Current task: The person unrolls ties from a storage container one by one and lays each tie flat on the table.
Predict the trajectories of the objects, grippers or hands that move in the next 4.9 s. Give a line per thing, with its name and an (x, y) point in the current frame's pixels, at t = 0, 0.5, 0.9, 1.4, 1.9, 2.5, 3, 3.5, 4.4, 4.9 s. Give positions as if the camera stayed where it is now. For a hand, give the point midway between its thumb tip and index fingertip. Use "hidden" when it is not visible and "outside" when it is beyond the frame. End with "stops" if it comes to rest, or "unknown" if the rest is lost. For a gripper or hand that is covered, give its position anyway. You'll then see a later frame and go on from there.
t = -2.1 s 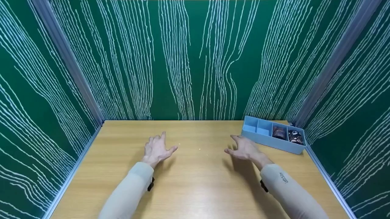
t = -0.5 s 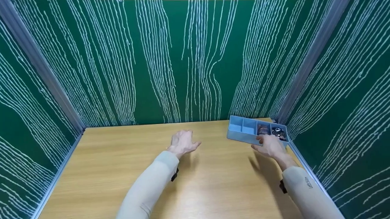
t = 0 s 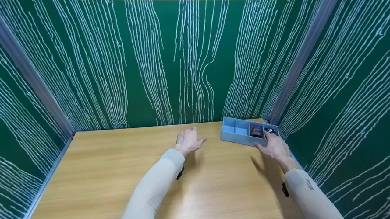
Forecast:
light blue divided storage box: (249, 132) (249, 132) (249, 132) (250, 133) (250, 132) (247, 133) (243, 133) (237, 133) (222, 132) (212, 131)
black floral tie: (271, 130) (271, 130) (271, 130) (270, 133) (270, 133) (268, 133) (264, 133) (257, 132) (242, 130) (232, 128)
left hand: (209, 132) (223, 126) (229, 127) (234, 132) (237, 134) (234, 134) (229, 134) (223, 135) (208, 136) (198, 136)
right hand: (267, 136) (278, 138) (280, 140) stops

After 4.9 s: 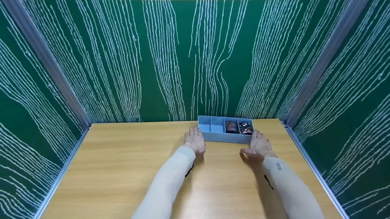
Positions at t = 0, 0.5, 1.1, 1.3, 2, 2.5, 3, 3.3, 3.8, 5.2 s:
light blue divided storage box: (225, 130) (214, 129) (203, 129) (200, 130) (192, 130) (188, 131) stops
black floral tie: (246, 128) (235, 127) (223, 127) (220, 127) (212, 127) (208, 128) stops
left hand: (210, 134) (201, 134) (190, 134) (187, 134) (178, 136) unknown

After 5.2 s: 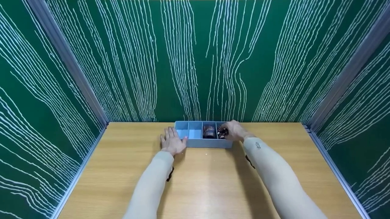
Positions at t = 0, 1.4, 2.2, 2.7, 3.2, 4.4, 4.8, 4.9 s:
black floral tie: (223, 132) (227, 132) (218, 149) (213, 159) (210, 166) (206, 175) stops
right hand: (231, 132) (233, 130) (226, 146) (222, 156) (218, 164) (218, 173) (224, 174) (225, 174)

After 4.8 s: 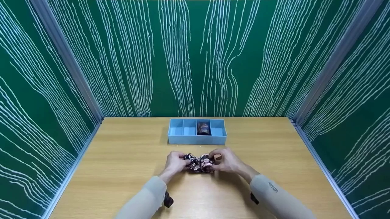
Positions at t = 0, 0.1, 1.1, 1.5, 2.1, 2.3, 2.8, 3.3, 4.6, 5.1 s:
black floral tie: (199, 164) (199, 164) (201, 164) (202, 164) (204, 164) (204, 165) (205, 165) (206, 165) (210, 166) (211, 166)
right hand: (217, 163) (218, 163) (224, 164) (220, 158) (228, 161) (226, 158) (229, 160) (232, 160) (237, 159) (243, 161)

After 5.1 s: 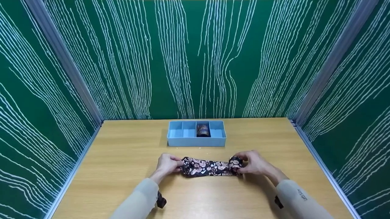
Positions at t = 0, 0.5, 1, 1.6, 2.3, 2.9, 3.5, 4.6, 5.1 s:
left hand: (191, 161) (188, 161) (185, 161) (183, 161) (182, 160) (180, 160) (178, 160) (171, 158) (166, 158)
right hand: (243, 162) (243, 162) (245, 165) (244, 166) (247, 166) (254, 163) (254, 164) (259, 168) (260, 170)

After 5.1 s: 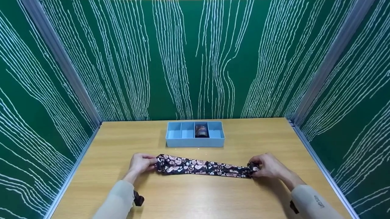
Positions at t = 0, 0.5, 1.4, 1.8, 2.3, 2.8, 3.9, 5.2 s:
left hand: (165, 159) (160, 160) (154, 161) (153, 161) (147, 161) (143, 162) (143, 162) (134, 158)
right hand: (258, 170) (260, 169) (269, 171) (268, 171) (274, 172) (278, 170) (295, 163) (300, 158)

